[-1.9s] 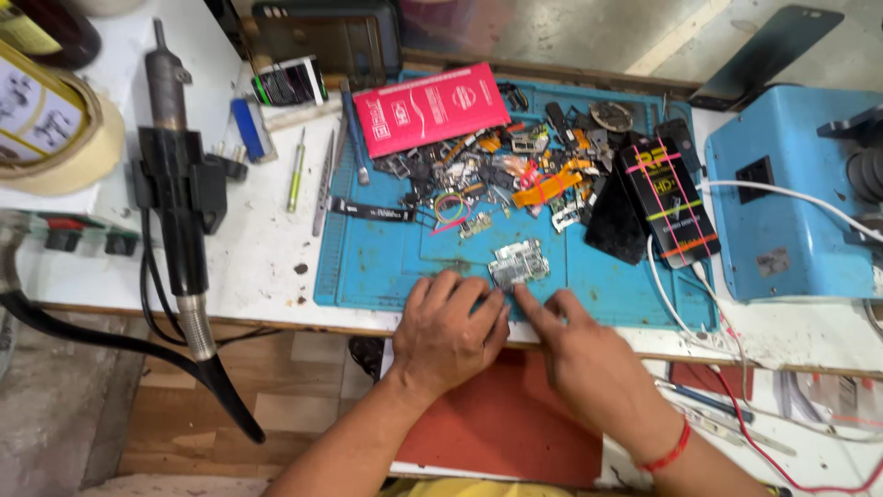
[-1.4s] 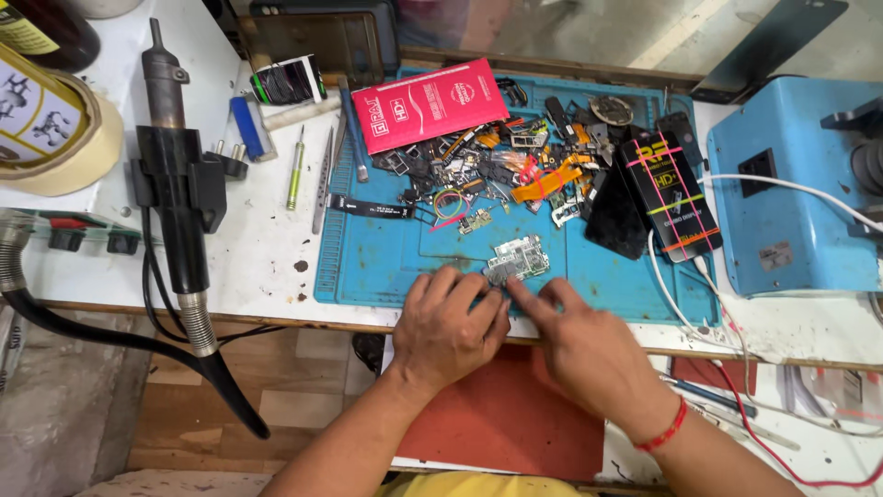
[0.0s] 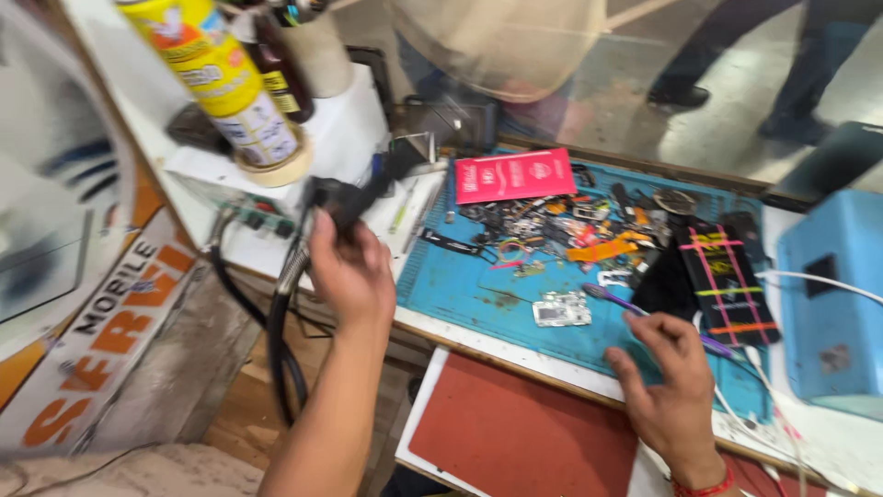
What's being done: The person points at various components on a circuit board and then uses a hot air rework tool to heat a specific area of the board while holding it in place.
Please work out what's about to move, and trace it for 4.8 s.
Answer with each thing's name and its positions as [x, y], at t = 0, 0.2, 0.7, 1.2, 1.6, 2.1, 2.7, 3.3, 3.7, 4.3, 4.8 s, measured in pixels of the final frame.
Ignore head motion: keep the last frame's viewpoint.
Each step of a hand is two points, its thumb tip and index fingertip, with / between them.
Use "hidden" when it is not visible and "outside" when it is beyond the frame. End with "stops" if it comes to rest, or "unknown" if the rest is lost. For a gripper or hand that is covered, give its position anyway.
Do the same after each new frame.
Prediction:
black hot air gun handpiece: [353, 204] [484, 334] [474, 369] [463, 307] [439, 294] [441, 298] [440, 294] [444, 296] [447, 299] stops
left hand: [327, 232]/[351, 232] [429, 322]/[436, 309] [497, 355]/[506, 332] [473, 277]/[488, 287] [451, 271]/[468, 280] [458, 278]/[472, 286] [456, 277]/[472, 280] [460, 280]/[474, 285] [467, 284]/[475, 287] stops
right hand: [618, 355]/[630, 320] [657, 365]/[661, 305] [534, 391]/[550, 332] [556, 335]/[562, 288] [561, 334]/[563, 289] [565, 337]/[560, 295] [564, 340]/[560, 298] [565, 336]/[570, 293] stops

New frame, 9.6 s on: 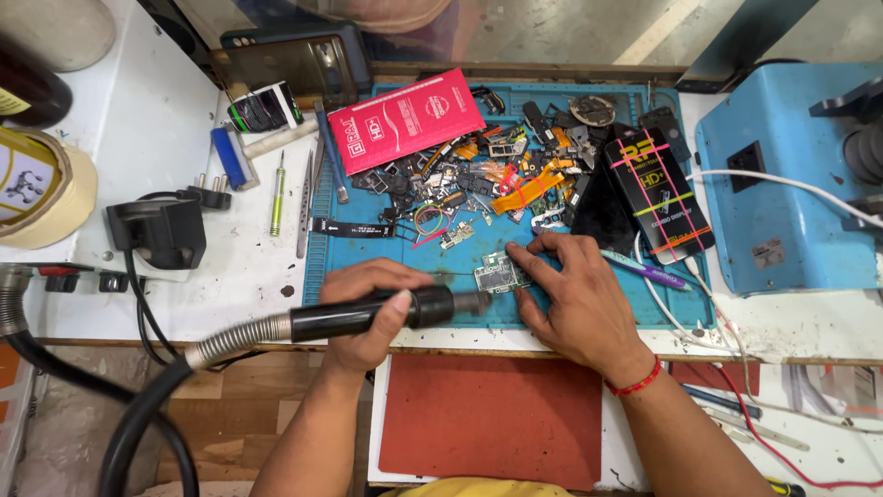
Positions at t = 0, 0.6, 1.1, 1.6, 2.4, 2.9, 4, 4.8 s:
black hot air gun handpiece: [379, 313] [375, 301] [373, 301] [374, 294] [377, 305] [378, 308] [371, 309] [364, 301]

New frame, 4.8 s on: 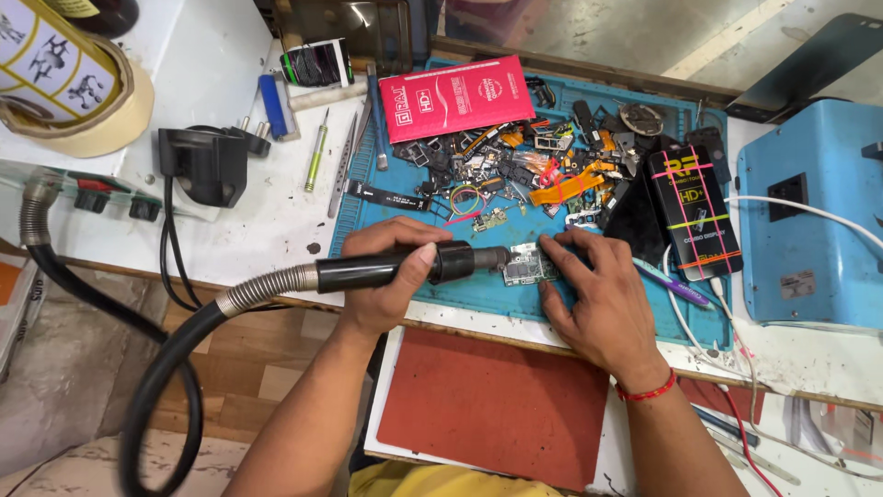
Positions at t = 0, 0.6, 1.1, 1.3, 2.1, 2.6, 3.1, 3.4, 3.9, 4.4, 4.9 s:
black hot air gun handpiece: [402, 268] [408, 285] [410, 289] [414, 296] [402, 280] [400, 293] [405, 293] [391, 279] [395, 286] [404, 291] [397, 271]
left hand: [434, 259]/[440, 254] [435, 265]/[440, 259] [441, 267]/[448, 263] [447, 278]/[453, 268] [440, 273]/[446, 266] [433, 274]/[440, 268] [434, 272]/[442, 267] [422, 261]/[432, 258] [430, 265]/[437, 261] [438, 281]/[445, 263] [437, 271]/[441, 251]

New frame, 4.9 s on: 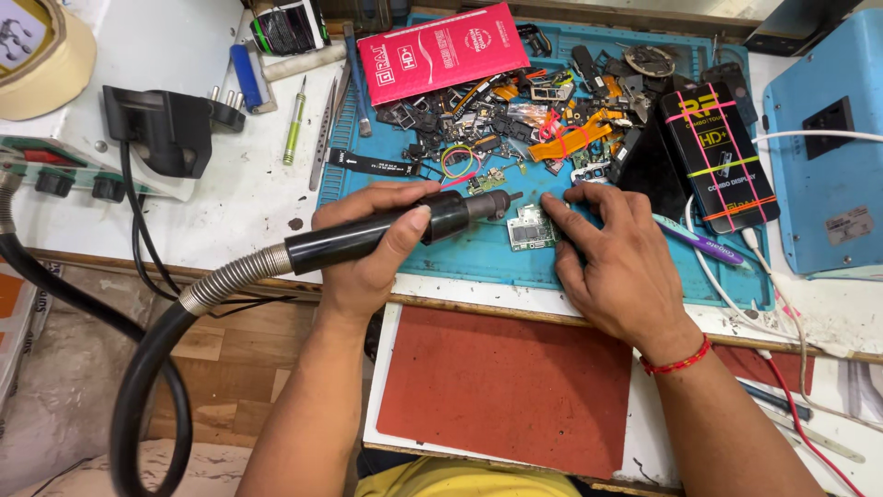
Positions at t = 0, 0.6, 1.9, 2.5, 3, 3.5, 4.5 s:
black hot air gun handpiece: [386, 231] [397, 246] [397, 237] [397, 246] [399, 250] [389, 241] [380, 238]

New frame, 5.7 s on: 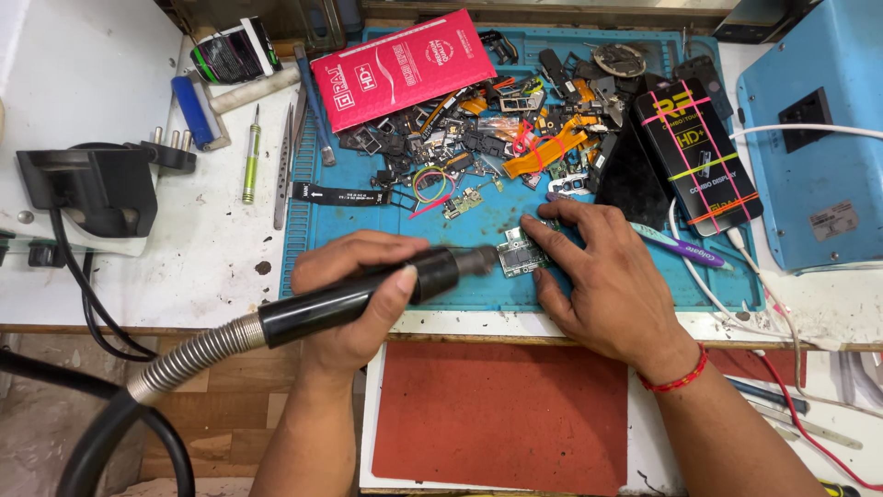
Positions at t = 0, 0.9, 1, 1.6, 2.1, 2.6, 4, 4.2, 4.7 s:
black hot air gun handpiece: [370, 291] [389, 142] [424, 139] [396, 145] [407, 163] [412, 180] stops
left hand: [413, 277]/[413, 257] [418, 130]/[448, 150] [453, 125]/[473, 152] [423, 132]/[447, 167] [435, 156]/[453, 182] [450, 158]/[460, 188] [460, 181]/[464, 199] [461, 178]/[463, 201] [458, 171]/[462, 194]

